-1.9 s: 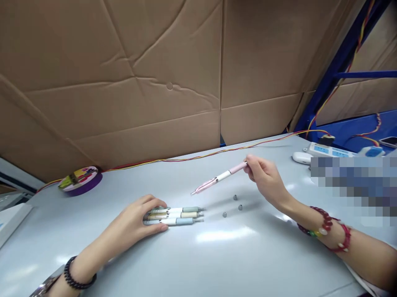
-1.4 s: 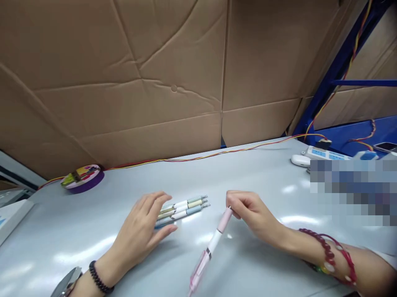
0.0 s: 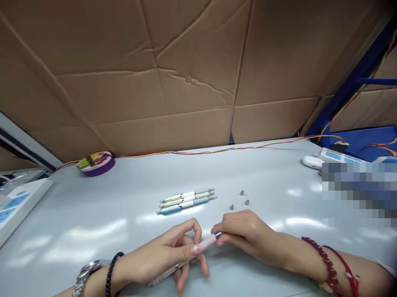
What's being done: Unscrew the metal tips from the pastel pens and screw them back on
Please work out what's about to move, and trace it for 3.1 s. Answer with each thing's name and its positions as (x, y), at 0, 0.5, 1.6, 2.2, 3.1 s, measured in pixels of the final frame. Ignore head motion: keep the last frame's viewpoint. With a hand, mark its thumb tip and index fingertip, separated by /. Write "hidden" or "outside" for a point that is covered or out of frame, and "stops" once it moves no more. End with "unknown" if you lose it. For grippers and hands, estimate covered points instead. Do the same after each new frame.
pink pen: (186, 257) (190, 251) (191, 247) (191, 246) (193, 233)
metal pen tip: (218, 234) (219, 232) (222, 227) (224, 216) (231, 191)
left hand: (206, 243)/(198, 247) (206, 241)/(199, 247) (206, 243)/(209, 230) (204, 245)/(213, 233) (196, 232)/(207, 230)
right hand: (220, 239)/(215, 239) (218, 240)/(220, 239) (229, 228)/(229, 246) (230, 214)/(227, 214) (237, 193)/(232, 196)

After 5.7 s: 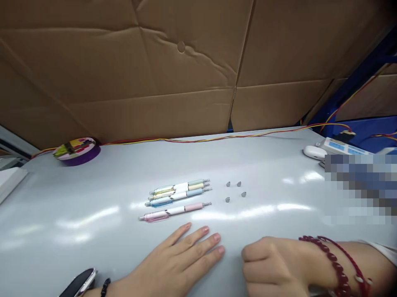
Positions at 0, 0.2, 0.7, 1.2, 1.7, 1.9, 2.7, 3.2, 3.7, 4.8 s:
pink pen: (176, 212) (176, 212) (180, 212) (186, 242) (185, 243) (188, 240) (176, 243) (175, 238) (176, 233) (179, 236)
metal pen tip: (228, 200) (228, 200) (228, 200) (229, 200) (213, 218) (213, 222) (211, 211) (209, 207) (207, 206) (208, 211)
left hand: (207, 289)/(228, 254) (208, 289)/(221, 263) (184, 218)/(195, 209) (192, 228)/(196, 231) (194, 225)/(197, 228) (199, 236)/(195, 232) (200, 219)/(197, 231) (197, 218)/(198, 214) (201, 236)/(199, 203) (203, 243)/(200, 204)
right hand: outside (235, 220)/(225, 217) (229, 203)/(227, 206) (234, 201)/(226, 201) (221, 223)/(214, 223) (220, 223)/(213, 224) (209, 204)/(222, 222) (209, 211)/(202, 211) (207, 210)/(201, 209) (207, 207)/(199, 202)

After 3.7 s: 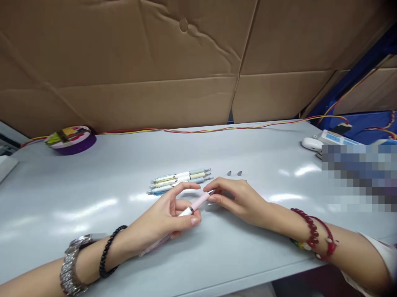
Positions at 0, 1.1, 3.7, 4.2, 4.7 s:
pink pen: (181, 217) (184, 220) (169, 217) (172, 216) (169, 219)
metal pen tip: (211, 192) (211, 197) (190, 177) (191, 176) (195, 181)
left hand: (206, 219)/(203, 190) (208, 226)/(202, 192) (186, 190)/(195, 193) (186, 189)/(195, 194) (184, 187)/(194, 193)

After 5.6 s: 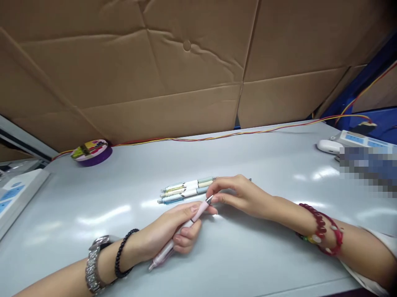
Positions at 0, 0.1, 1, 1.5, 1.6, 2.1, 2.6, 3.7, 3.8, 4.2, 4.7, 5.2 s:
pink pen: (183, 232) (182, 235) (211, 236) (228, 145) (235, 143) (229, 168) (233, 168) stops
pastel blue pen: (189, 194) (189, 194) (189, 194) (189, 194) (190, 194) (196, 210) (209, 221) (201, 222) (201, 222) (203, 221) (204, 225) (204, 225)
metal pen tip: (238, 181) (238, 181) (238, 181) (238, 181) (238, 181) (238, 181) (236, 180) (225, 204) (225, 205) (227, 205) (229, 207) (228, 209)
metal pen tip: (210, 200) (209, 201) hidden hidden hidden hidden hidden (255, 163) stops
left hand: (200, 205)/(212, 214) (201, 207)/(204, 218) (216, 228)/(214, 230) (193, 227)/(217, 218) (194, 223)/(212, 204) (193, 229)/(216, 217) (199, 229)/(220, 209) (206, 218)/(215, 224) (207, 218)/(217, 226) (209, 219)/(215, 224) stops
right hand: (211, 197)/(209, 201) (209, 198)/(212, 205) (218, 232)/(226, 231) (253, 145)/(251, 160) (250, 150)/(249, 156) (247, 165)/(241, 167) (240, 180)/(236, 183) (232, 207)/(225, 206) (231, 207)/(225, 207) (231, 209)/(226, 207) (231, 223)/(219, 195) (229, 214)/(225, 208)

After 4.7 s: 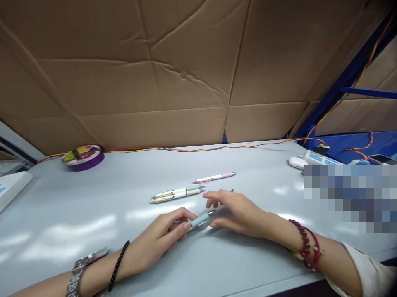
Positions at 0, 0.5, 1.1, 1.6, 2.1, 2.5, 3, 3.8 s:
pastel blue pen: (187, 226) (187, 225) (186, 227) (187, 228) (213, 175) (208, 179) (205, 181) (205, 181)
pastel yellow pen: (178, 196) (178, 196) (178, 196) (178, 196) (178, 196) (179, 198) (182, 225) (180, 228)
metal pen tip: (211, 212) (210, 214) (211, 215) (212, 219) (217, 204) (221, 193) (226, 180) (226, 180)
metal pen tip: (235, 199) (235, 199) (235, 199) (235, 199) (235, 199) (235, 199) (235, 199) (215, 221)
left hand: (194, 222)/(197, 228) (194, 222)/(196, 227) (193, 222)/(197, 226) (195, 228)/(197, 232) (177, 225)/(184, 202) (184, 225)/(190, 198) (183, 221)/(185, 224) (193, 228)/(187, 234)
right hand: (211, 224)/(203, 201) (209, 217)/(208, 213) (208, 224)/(210, 218) (212, 225)/(217, 226) (247, 163)/(248, 180) (230, 172)/(233, 182) (228, 177)/(226, 180) (216, 226)/(215, 226)

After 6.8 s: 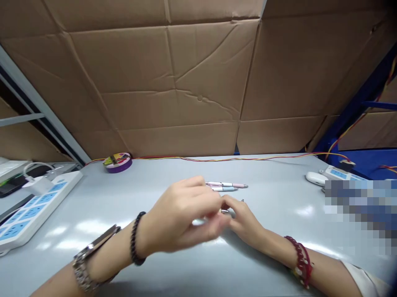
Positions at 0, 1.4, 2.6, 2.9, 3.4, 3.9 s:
pastel yellow pen: hidden (204, 210) (220, 183) stops
pastel green pen: (192, 196) (192, 196) (194, 196) (195, 204) (202, 209) (201, 210)
metal pen tip: (243, 200) (243, 200) (243, 200) (243, 200) (234, 198) (228, 202)
left hand: (210, 212)/(205, 213) (207, 212)/(206, 213) (199, 204)/(194, 198) (197, 203)/(195, 204) (203, 209)/(201, 214) (203, 209)/(200, 213)
right hand: (214, 213)/(214, 212) (223, 203)/(235, 220) (238, 182)/(234, 180) (240, 182)/(236, 174) (235, 198)/(235, 203) (233, 203)/(228, 202)

